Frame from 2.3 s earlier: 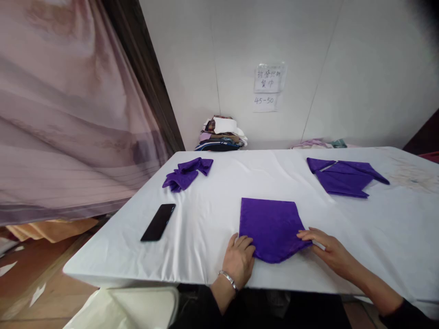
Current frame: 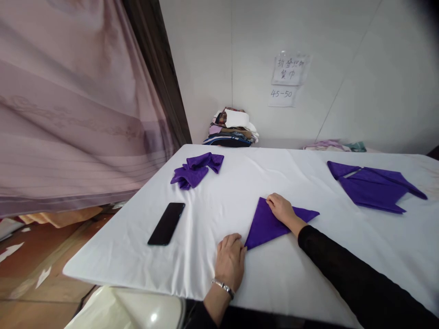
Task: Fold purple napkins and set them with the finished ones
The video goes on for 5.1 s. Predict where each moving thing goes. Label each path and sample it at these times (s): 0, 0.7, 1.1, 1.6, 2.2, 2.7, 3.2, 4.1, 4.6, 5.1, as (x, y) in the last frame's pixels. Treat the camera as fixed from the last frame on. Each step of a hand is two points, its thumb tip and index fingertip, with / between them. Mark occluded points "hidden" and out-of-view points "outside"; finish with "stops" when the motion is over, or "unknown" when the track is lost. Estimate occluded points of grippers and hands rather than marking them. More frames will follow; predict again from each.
left hand: (242, 247)/(246, 251) (243, 243)/(247, 236) (274, 222)/(268, 208) (274, 223)/(267, 209) (271, 223)/(266, 208) (274, 223)/(265, 208) (274, 222)/(266, 208) (277, 226)/(277, 208) (240, 218)/(239, 205) (240, 229)/(238, 227)
right hand: (269, 200)/(267, 204) (266, 200)/(266, 201) (268, 198)/(266, 198) (278, 199)/(276, 194) (275, 212)/(269, 198) (290, 207)/(288, 195) (303, 211)/(298, 200) (271, 222)/(269, 204) (278, 223)/(275, 207) (278, 223)/(275, 207)

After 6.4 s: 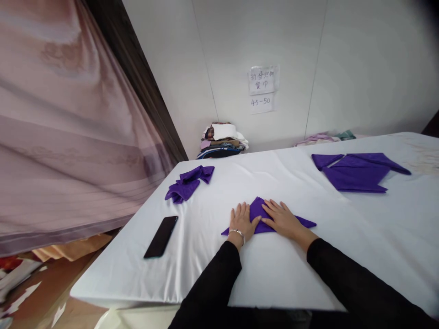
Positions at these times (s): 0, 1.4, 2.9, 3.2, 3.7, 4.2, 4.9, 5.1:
left hand: (259, 217)/(250, 205) (252, 207)/(249, 200) (257, 202)/(256, 204) (255, 202)/(254, 203) (254, 201)/(252, 201) (251, 202)/(248, 194) stops
right hand: (264, 220)/(261, 206) (274, 210)/(271, 199) (277, 211)/(271, 200) (278, 211)/(273, 202) (269, 216)/(270, 203) (286, 218)/(288, 205) (256, 211)/(254, 200) (257, 213)/(255, 200)

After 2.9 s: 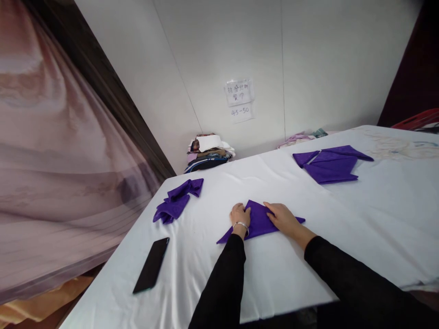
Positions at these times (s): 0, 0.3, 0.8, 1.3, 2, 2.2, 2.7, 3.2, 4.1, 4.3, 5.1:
left hand: (248, 208)/(248, 210) (246, 209)/(246, 210) (246, 208)/(244, 208) (243, 208)/(239, 201) (244, 208)/(239, 202) (244, 211)/(239, 203) (225, 226)/(220, 219) (243, 218)/(236, 208) (261, 224)/(251, 211) stops
right hand: (268, 213)/(261, 203) (269, 213)/(264, 205) (261, 220)/(261, 206) (277, 219)/(278, 205) (248, 217)/(245, 206) (250, 219)/(246, 206) (250, 221)/(247, 207) (250, 221)/(247, 208) (256, 218)/(255, 203) (258, 218)/(257, 205) (249, 224)/(246, 209)

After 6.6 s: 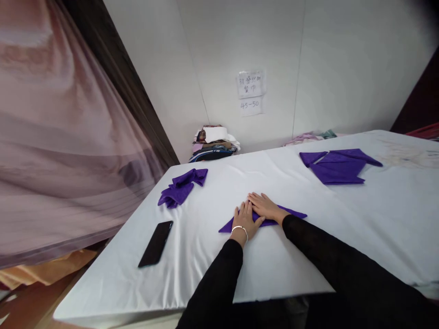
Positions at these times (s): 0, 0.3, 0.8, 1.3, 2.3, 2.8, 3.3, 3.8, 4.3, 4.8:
purple cloth napkin: (258, 217) (258, 214) (260, 214) (261, 213) (255, 215) (265, 227) (272, 233) (272, 226) stops
left hand: (262, 218)/(251, 203) (260, 218)/(254, 203) (261, 217)/(252, 205) (262, 217)/(251, 204) (236, 220)/(234, 219) (253, 242)/(244, 230) (259, 233)/(263, 233) (255, 227)/(255, 218) (252, 224)/(249, 215) (248, 224)/(246, 217)
right hand: (252, 206)/(246, 198) (247, 208)/(246, 197) (269, 208)/(269, 196) (280, 206)/(279, 194) (257, 212)/(256, 199) (265, 267)/(252, 238) (277, 245)/(270, 244) (279, 212)/(277, 204) (281, 207)/(280, 196) (283, 206)/(280, 195)

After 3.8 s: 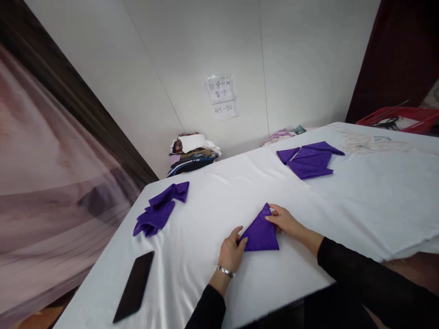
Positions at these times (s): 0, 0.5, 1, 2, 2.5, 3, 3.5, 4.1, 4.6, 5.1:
left hand: (245, 238)/(244, 228) (242, 236)/(238, 225) (238, 236)/(235, 228) (234, 243)/(232, 235) (235, 234)/(234, 227) (277, 241)/(266, 220) (279, 239)/(269, 220) (273, 244)/(257, 222) (246, 262)/(230, 244) (260, 220)/(247, 212)
right hand: (266, 217)/(263, 208) (267, 211)/(265, 199) (269, 209)/(265, 198) (268, 206)/(267, 207) (269, 205)/(269, 208) (269, 201)/(267, 202) (248, 227)/(242, 214) (250, 215)/(247, 205) stops

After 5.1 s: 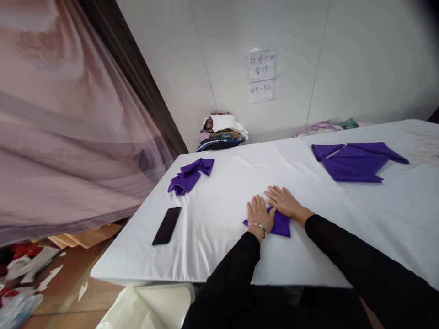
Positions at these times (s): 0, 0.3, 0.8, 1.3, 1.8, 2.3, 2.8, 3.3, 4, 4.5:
left hand: (275, 206)/(263, 197) (258, 214)/(253, 205) (249, 224)/(245, 220) (248, 223)/(250, 225) (249, 223)/(250, 226) (247, 222)/(248, 227) (278, 215)/(269, 200) (277, 216)/(267, 201) (277, 217)/(267, 202) (266, 221)/(257, 206)

